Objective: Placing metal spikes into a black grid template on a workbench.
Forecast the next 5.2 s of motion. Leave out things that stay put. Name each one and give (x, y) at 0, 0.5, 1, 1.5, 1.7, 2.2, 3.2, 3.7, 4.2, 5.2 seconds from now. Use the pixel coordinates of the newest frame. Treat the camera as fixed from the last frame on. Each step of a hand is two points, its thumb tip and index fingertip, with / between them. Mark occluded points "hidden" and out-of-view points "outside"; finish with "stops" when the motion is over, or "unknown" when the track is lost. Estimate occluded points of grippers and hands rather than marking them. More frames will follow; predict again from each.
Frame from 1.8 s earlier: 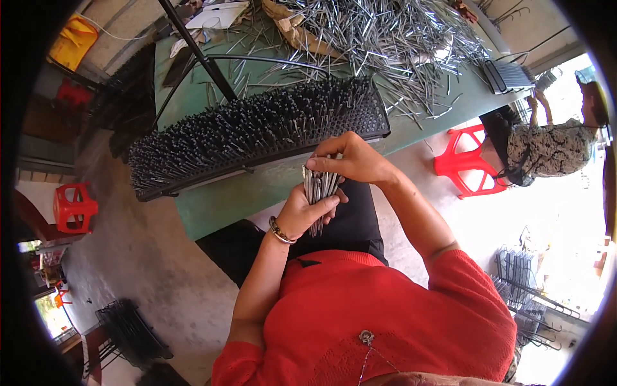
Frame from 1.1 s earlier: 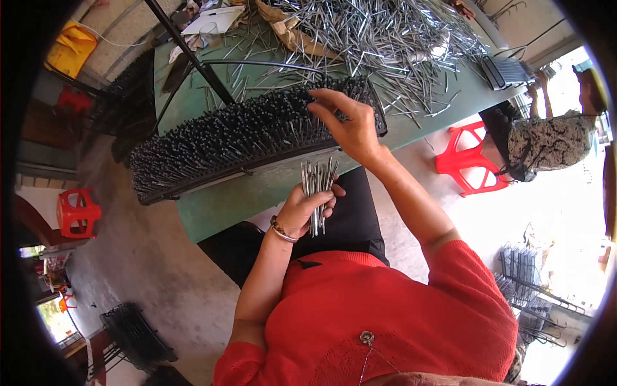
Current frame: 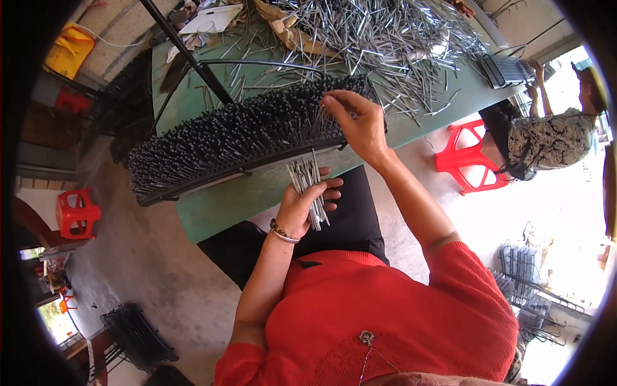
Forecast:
few metal spikes: hidden hidden hidden (323, 164) (325, 134) hidden hidden hidden hidden hidden
few metal spikes: hidden hidden hidden hidden hidden hidden (330, 157) (324, 117) hidden hidden
right hand: (328, 103)/(327, 98) (321, 117)/(317, 106) (314, 128)/(310, 116) (319, 149)/(318, 150) (326, 122)/(325, 109) (315, 119)/(315, 100) (330, 144)/(327, 140) (339, 104)/(334, 94) (336, 118)/(330, 111) (327, 121)/(322, 108)

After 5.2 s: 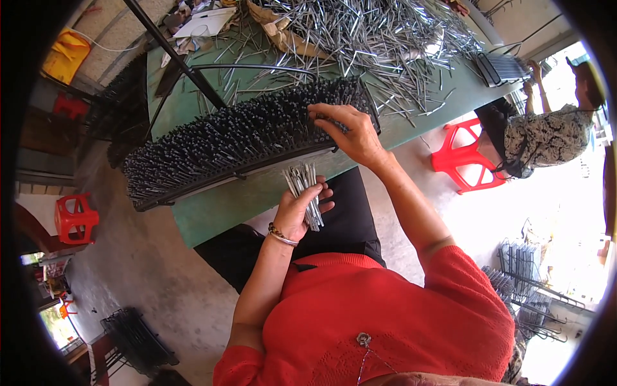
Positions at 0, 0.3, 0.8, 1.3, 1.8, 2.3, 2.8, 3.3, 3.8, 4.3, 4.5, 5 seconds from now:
bundle of metal spikes: (306, 193) (312, 195) (311, 194) (313, 195) (314, 196) (317, 184) (316, 189) (314, 189) (315, 190) (320, 191) stops
few metal spikes: hidden hidden hidden hidden hidden (333, 160) (326, 113) hidden hidden hidden hidden hidden
left hand: (317, 186)/(322, 180) (323, 187)/(328, 181) (323, 186)/(327, 181) (326, 189)/(331, 182) (327, 191)/(331, 183) (330, 179)/(334, 170) (328, 184)/(334, 175) (326, 182)/(333, 179) (326, 182)/(333, 180) (333, 183)/(341, 178) (334, 183)/(342, 177) (337, 182)/(345, 173)
right hand: (320, 124)/(314, 110) (317, 132)/(307, 119) (323, 121)/(320, 106) (328, 123)/(325, 109) (327, 125)/(326, 113) (333, 148)/(331, 153) (336, 99)/(338, 89) (332, 105)/(334, 92) (331, 109)/(333, 97) (329, 114)/(325, 99) (321, 117)/(315, 100) (334, 150)/(329, 153)

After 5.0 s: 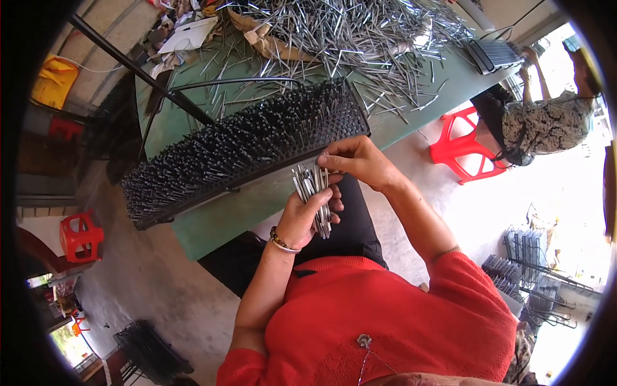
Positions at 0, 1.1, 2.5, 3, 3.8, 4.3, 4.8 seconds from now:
bundle of metal spikes: (315, 198) (311, 201) (308, 200) (305, 199) (297, 204) stops
few metal spikes: hidden hidden hidden (315, 170) (300, 136) hidden hidden
left hand: (328, 190)/(337, 179) (325, 196)/(334, 187) (321, 195)/(330, 185) (316, 189)/(326, 182) (307, 192)/(317, 186) stops
right hand: (322, 158)/(319, 161) (326, 107)/(323, 99) (324, 144)/(326, 137) (314, 162)/(314, 165) (303, 123)/(302, 115) (309, 134)/(305, 127) (310, 132)/(308, 126)

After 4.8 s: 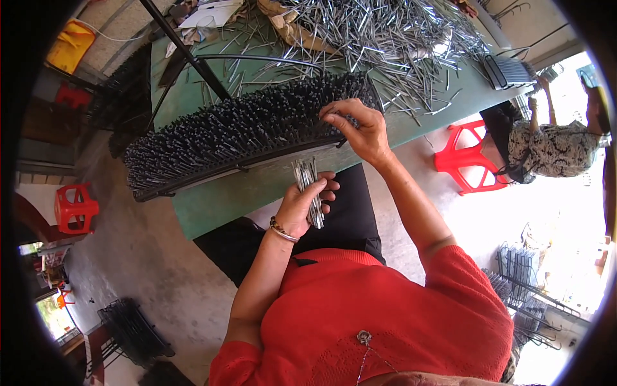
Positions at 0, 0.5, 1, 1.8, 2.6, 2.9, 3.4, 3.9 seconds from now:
bundle of metal spikes: (309, 191) (309, 191) (312, 190) (317, 189) (332, 186) (333, 178) (340, 171) (340, 173)
right hand: (330, 118)/(328, 112) (327, 124)/(325, 117) (324, 123)/(321, 107) (321, 130)/(312, 113) (344, 151)/(345, 163) (370, 116)/(365, 120) (354, 98)/(357, 88) (346, 108)/(346, 93)

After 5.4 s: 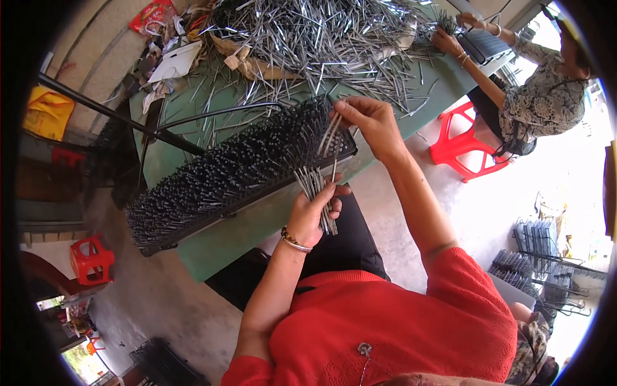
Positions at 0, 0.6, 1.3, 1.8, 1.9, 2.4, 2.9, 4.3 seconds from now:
bundle of metal spikes: (317, 196) (318, 198) (317, 197) (331, 180) (330, 181) (329, 186) (332, 182) (327, 174)
few metal spikes: (330, 133) (316, 127) hidden hidden hidden hidden hidden hidden
left hand: (332, 185)/(339, 179) (328, 190)/(337, 186) (328, 186)/(336, 182) (344, 171)/(352, 169) (342, 174)/(350, 171) (334, 173)/(347, 173) (343, 175)/(353, 173) (343, 168)/(351, 165)
right hand: (337, 108)/(333, 112) (324, 112)/(323, 104) (332, 136)/(330, 126) (333, 105)/(334, 87) (329, 107)/(329, 90) (334, 125)/(333, 114) (345, 150)/(344, 153) (344, 133)/(342, 135)

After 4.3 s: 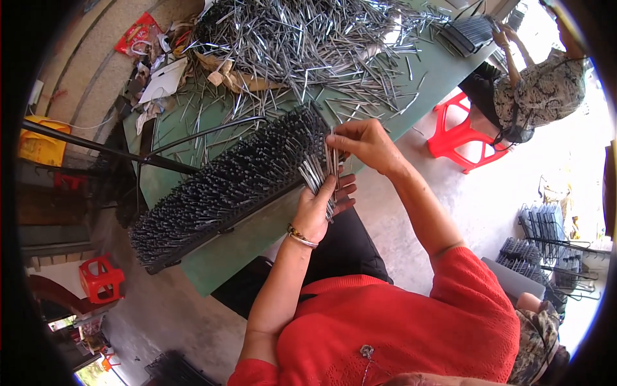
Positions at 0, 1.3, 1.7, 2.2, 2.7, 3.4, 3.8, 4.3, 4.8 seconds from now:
few metal spikes: (332, 157) (317, 124) hidden hidden hidden hidden hidden hidden hidden
few metal spikes: hidden hidden hidden hidden (332, 156) (315, 127) hidden hidden hidden
left hand: (332, 176)/(341, 172) (329, 184)/(337, 180) (330, 185)/(338, 180) (329, 183)/(337, 179) (333, 183)/(341, 177) (328, 184)/(338, 179) (327, 186)/(336, 182) (329, 187)/(339, 184) unknown
right hand: (330, 141)/(329, 142) (320, 119)/(319, 103) (321, 123)/(314, 109) (324, 126)/(320, 114) (334, 132)/(332, 131) (321, 110)/(322, 100) (318, 118)/(319, 108) (321, 134)/(313, 119) (327, 131)/(321, 117)

